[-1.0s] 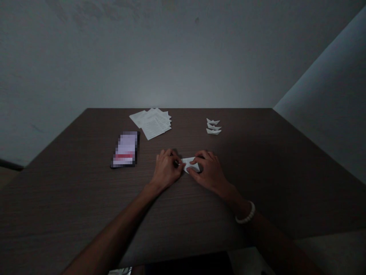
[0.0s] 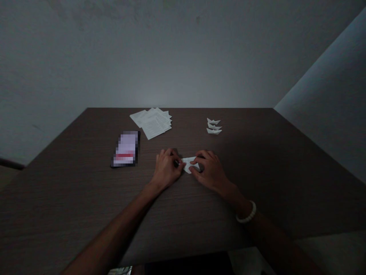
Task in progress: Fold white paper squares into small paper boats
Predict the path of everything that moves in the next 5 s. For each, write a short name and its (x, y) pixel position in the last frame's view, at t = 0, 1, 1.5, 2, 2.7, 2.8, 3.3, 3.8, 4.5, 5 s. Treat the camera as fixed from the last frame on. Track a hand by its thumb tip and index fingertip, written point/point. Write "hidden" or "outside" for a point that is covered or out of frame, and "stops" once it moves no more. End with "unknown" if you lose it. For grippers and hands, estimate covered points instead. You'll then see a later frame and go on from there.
right hand: (191, 168)/(191, 165) (189, 172)/(186, 172) (190, 175)/(186, 175) (189, 178)/(185, 179) (188, 180)/(185, 181) (188, 180)/(186, 181) (188, 179)/(187, 181) (191, 182)/(191, 184) (195, 179)/(190, 179) (193, 178)/(185, 176)

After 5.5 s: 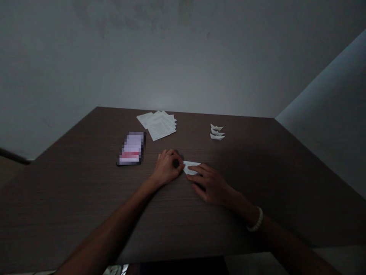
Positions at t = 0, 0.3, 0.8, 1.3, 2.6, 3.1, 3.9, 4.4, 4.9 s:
left hand: (183, 165)/(182, 165) (184, 168)/(182, 162) (183, 168)/(181, 159) (180, 164)/(180, 160) (181, 165)/(181, 160) (180, 163)/(182, 161) (180, 164)/(181, 160) (180, 164)/(182, 161) (187, 171)/(189, 173)
right hand: (194, 186)/(186, 179) (194, 186)/(187, 179) (194, 186)/(188, 179) (195, 186)/(188, 179) (195, 186)/(188, 179) (194, 185)/(188, 180) (193, 185)/(190, 185) (198, 190)/(191, 189) (208, 180)/(198, 176)

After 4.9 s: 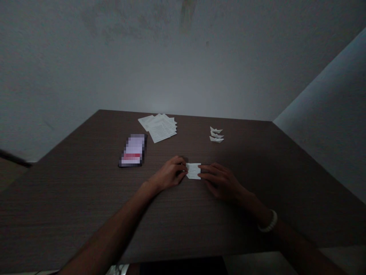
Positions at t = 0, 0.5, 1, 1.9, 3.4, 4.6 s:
left hand: (187, 172)/(189, 174) (189, 177)/(192, 171) (190, 176)/(191, 178) (187, 177)/(195, 178) (188, 180)/(193, 181) (189, 181)/(192, 182)
right hand: (207, 181)/(198, 177) (201, 176)/(197, 177) (197, 174)/(196, 175) (196, 169)/(197, 167) (197, 168)/(196, 164) (203, 177)/(195, 177)

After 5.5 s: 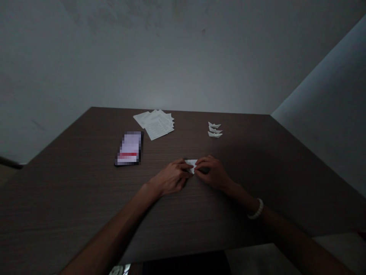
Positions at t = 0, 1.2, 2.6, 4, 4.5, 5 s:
right hand: (196, 170)/(195, 172) (196, 171)/(194, 163) (199, 168)/(197, 159) (202, 164)/(200, 156) stops

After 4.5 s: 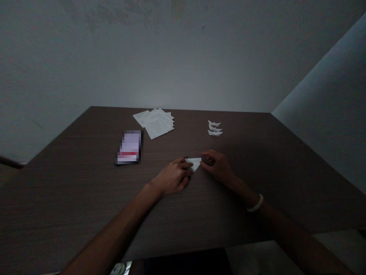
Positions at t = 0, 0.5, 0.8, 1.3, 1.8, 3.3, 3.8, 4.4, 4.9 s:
left hand: (188, 177)/(192, 179) (188, 178)/(192, 179) (187, 171)/(189, 174) (189, 168)/(189, 161) (188, 168)/(188, 160) (188, 169)/(189, 163) (188, 169)/(188, 160) (187, 169)/(189, 160) (188, 169)/(191, 160)
right hand: (201, 163)/(200, 156) (201, 162)/(199, 158) (197, 166)/(196, 160) (193, 170)/(192, 160) (193, 170)/(191, 159) (193, 170)/(192, 160) stops

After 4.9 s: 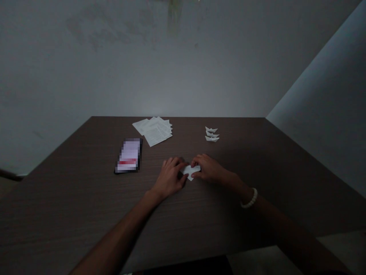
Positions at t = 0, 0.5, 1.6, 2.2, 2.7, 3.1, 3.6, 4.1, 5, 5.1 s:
left hand: (187, 175)/(190, 166) (185, 174)/(187, 165) (185, 172)/(185, 171) (185, 172)/(187, 172) (189, 176)/(191, 174) (188, 176)/(190, 175) (186, 176)/(189, 176) (188, 179)/(190, 178) stops
right hand: (193, 177)/(192, 167) (192, 176)/(192, 166) (194, 170)/(194, 169) (193, 172)/(192, 173) (196, 172)/(194, 175) (198, 173)/(193, 175) (199, 173)/(193, 175) (203, 173)/(196, 173) (196, 169)/(197, 168) (197, 168)/(198, 168)

